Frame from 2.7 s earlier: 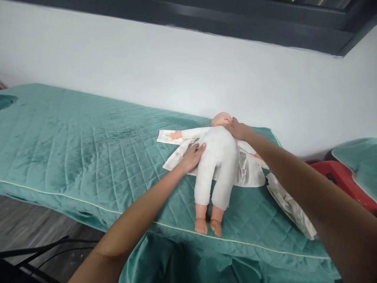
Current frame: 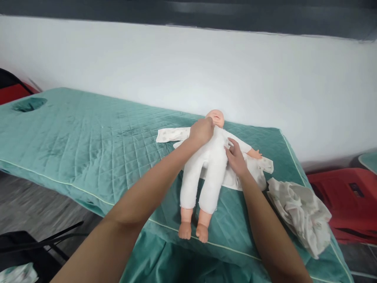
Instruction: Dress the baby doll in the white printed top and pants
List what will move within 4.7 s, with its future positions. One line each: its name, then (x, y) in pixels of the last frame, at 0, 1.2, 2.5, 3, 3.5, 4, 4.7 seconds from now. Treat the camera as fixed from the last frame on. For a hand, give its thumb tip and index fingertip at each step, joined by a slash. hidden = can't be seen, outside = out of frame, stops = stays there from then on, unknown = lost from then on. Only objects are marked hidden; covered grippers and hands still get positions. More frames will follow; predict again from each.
white printed baby top: (219, 156) (198, 142) (229, 154) (214, 149) (208, 149) (205, 150) (205, 150)
left hand: (212, 127)/(211, 129) (249, 148)/(255, 148) (242, 148)/(241, 147) (228, 131)/(226, 133) (209, 125)/(215, 122) (181, 173)/(181, 161) (174, 161)/(176, 157)
right hand: (224, 148)/(227, 139) (222, 152)/(221, 140) (277, 143)/(280, 151) (220, 169)/(218, 149) (222, 169)/(217, 158) (217, 179)/(222, 159) (243, 169)/(239, 167)

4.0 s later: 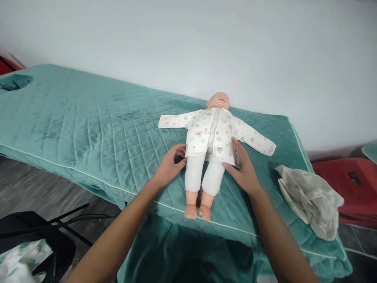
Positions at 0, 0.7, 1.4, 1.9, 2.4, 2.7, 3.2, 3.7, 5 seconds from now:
baby doll: (210, 141) (210, 141) (219, 135) (223, 135) stops
white printed baby top: (212, 134) (212, 134) (220, 129) (224, 129) (230, 129) (222, 130) stops
white printed baby pants: (310, 198) (310, 198) (310, 198) (299, 188) (326, 210) (326, 210) (321, 220) hidden hidden
left hand: (186, 159)/(187, 147) (180, 147)/(181, 142) (205, 119)/(207, 119) (208, 142)/(207, 135) unknown
right hand: (224, 166)/(231, 146) (251, 156)/(246, 155) (241, 127)/(237, 126) (290, 191)/(305, 176) (224, 155)/(229, 142) (263, 148)/(262, 151) (308, 197)/(316, 204) unknown

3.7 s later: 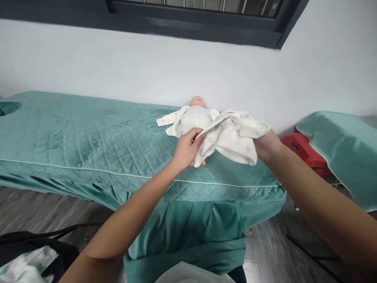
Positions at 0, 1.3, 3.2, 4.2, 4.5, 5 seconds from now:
white printed baby pants: (233, 136) (202, 154) (182, 148) (193, 169) (193, 166) (192, 150)
left hand: (208, 140)/(208, 132) (213, 121)/(207, 116) (188, 134)/(195, 134) (203, 159)/(205, 158) (207, 155)/(209, 154) (205, 134)/(203, 133)
right hand: (237, 115)/(230, 124) (203, 111)/(203, 119) (194, 129)/(190, 130) unknown

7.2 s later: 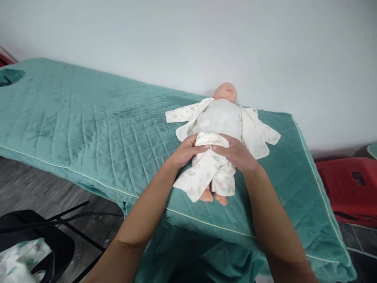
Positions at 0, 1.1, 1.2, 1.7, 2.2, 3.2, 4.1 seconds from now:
white printed baby pants: (208, 167) (225, 197) (220, 197) (210, 194) (210, 188) (210, 166) (212, 170)
left hand: (210, 148)/(211, 142) (209, 210)/(209, 204) (203, 208)/(201, 204) (197, 196)/(193, 194) (195, 174)/(192, 170) (197, 140)/(200, 137) (208, 147)/(206, 147)
right hand: (211, 149)/(208, 142) (215, 168)/(213, 168) (212, 173)/(214, 170) (206, 173)/(214, 172) (209, 170)/(209, 167) (216, 147)/(218, 151) (217, 147)/(216, 145)

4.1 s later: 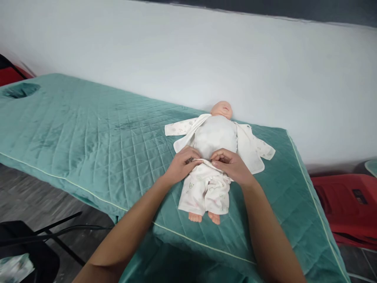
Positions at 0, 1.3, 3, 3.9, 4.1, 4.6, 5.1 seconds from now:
white printed baby pants: (206, 186) (209, 172) (209, 168) (208, 170) stops
left hand: (203, 163)/(201, 163) (197, 143)/(195, 145) unknown
right hand: (211, 163)/(211, 161) (233, 147)/(236, 145) (229, 152)/(234, 148) (229, 154)/(234, 147) (228, 152)/(231, 147) (229, 148)/(232, 144) (233, 145)/(237, 143)

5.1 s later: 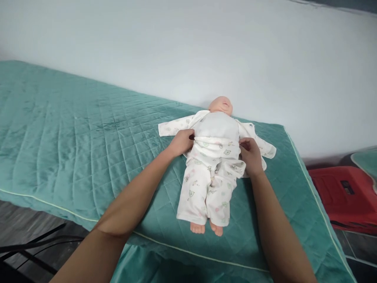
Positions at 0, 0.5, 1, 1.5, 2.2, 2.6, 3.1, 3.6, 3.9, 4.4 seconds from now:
left hand: (195, 143)/(195, 142) (207, 146)/(205, 141) (207, 149)/(204, 145) (207, 124)/(201, 127) (198, 134)/(196, 135) (190, 128)/(191, 128) (195, 141)/(201, 135) (195, 140)/(199, 138) (190, 139)/(193, 137) unknown
right hand: (236, 145)/(241, 143) (231, 151)/(234, 146) (229, 153)/(234, 152) (230, 132)/(234, 137) (236, 139)/(238, 142) (237, 147)/(236, 144) (234, 145)/(231, 144) (232, 146)/(231, 143) (234, 145)/(233, 143) (231, 144)/(228, 139)

